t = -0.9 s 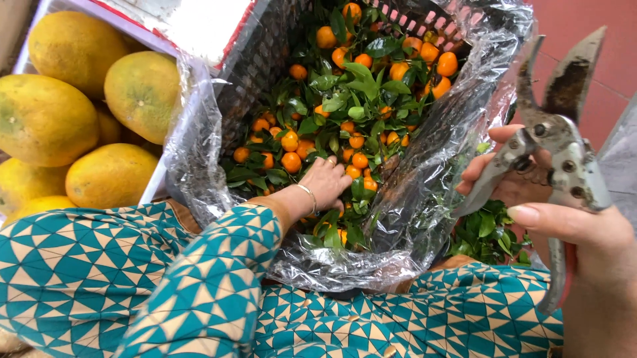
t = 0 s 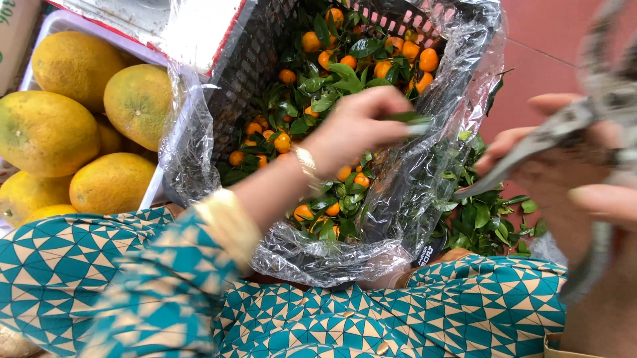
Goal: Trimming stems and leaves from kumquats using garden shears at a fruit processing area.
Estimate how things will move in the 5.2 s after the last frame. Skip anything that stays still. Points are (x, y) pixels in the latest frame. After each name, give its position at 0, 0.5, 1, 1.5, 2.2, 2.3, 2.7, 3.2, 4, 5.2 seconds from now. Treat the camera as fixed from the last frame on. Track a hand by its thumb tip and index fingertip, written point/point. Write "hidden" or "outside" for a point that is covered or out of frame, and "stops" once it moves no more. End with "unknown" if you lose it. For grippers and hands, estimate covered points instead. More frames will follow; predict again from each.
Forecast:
metal garden shears with red handle: (607, 124) (587, 148) (589, 131) (557, 133) (466, 163) (426, 172) (411, 185) (500, 229) (635, 185) (481, 157)
orange kumquat with leafy stem: (347, 161) (347, 161) (347, 161) (343, 159) (286, 120) (292, 118) (352, 122) (558, 172) (333, 64) hidden
small orange kumquat: hidden hidden hidden hidden hidden hidden hidden hidden (295, 147) (286, 138)
left hand: (403, 135)/(403, 122) (385, 157)/(380, 155) (341, 173)/(338, 163) (340, 169)/(333, 155) (274, 105)/(291, 116) (279, 104)/(296, 113) (326, 114)/(339, 102) (512, 149)/(514, 133) (343, 37)/(343, 44) (287, 147)/(277, 131)
right hand: (583, 193)/(539, 103) (591, 170)/(590, 100) (564, 207)/(531, 102) (529, 204)/(497, 115) (443, 207)/(439, 133) (428, 213)/(426, 146) (434, 214)/(420, 164) (519, 265)/(516, 213) (576, 217)/(611, 158) (456, 197)/(461, 128)

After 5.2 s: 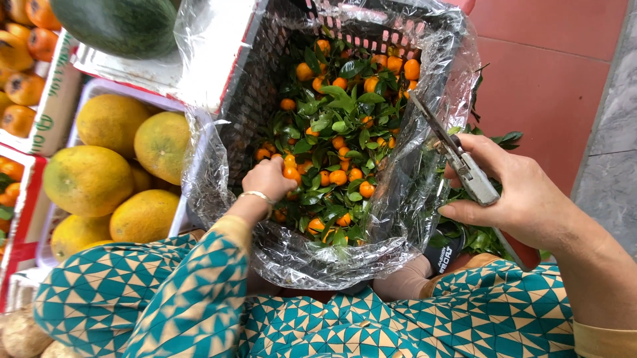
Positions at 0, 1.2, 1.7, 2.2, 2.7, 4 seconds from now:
metal garden shears with red handle: (470, 175) hidden hidden (394, 64) (370, 148) (394, 185)
orange kumquat with leafy stem: hidden (55, 220) outside hidden hidden hidden
small orange kumquat: (292, 175) (9, 209) outside hidden hidden hidden
orange kumquat with thin stem: (338, 177) hidden hidden hidden (344, 185) (321, 145)
left hand: (292, 184)/(282, 170) outside outside (6, 144)/(22, 125) (334, 187)/(336, 179) (289, 133)/(317, 134)

